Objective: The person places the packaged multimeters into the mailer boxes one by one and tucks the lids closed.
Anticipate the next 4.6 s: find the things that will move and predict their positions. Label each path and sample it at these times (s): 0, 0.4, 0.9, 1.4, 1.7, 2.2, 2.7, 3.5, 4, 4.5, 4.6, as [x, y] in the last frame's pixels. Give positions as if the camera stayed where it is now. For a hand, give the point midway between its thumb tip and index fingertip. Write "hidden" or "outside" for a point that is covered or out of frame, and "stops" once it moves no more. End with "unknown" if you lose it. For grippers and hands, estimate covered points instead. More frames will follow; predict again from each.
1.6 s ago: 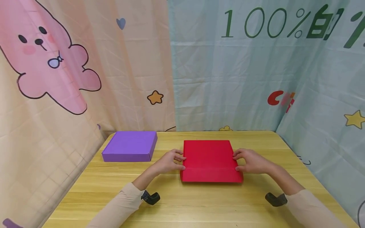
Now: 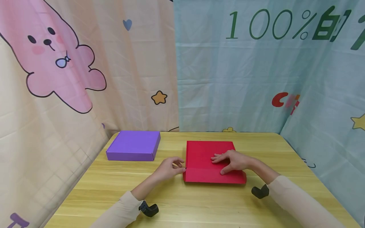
left hand: [184, 168] [185, 174] [185, 176] [185, 176] [185, 175] [185, 176] [185, 173] [193, 167] stops
right hand: [215, 169] [215, 169] [215, 169] [215, 169] [215, 169] [215, 169] [215, 168] [234, 164] [242, 173] [240, 177] [240, 177]

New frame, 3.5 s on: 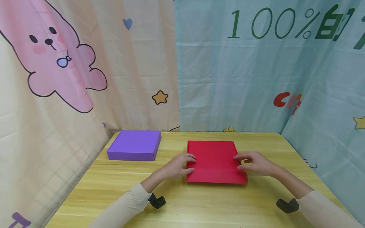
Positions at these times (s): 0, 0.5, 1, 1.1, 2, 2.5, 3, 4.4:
right hand: [235, 164] [243, 174] [242, 178] [241, 178] [241, 176] [239, 175] [239, 176] [238, 172]

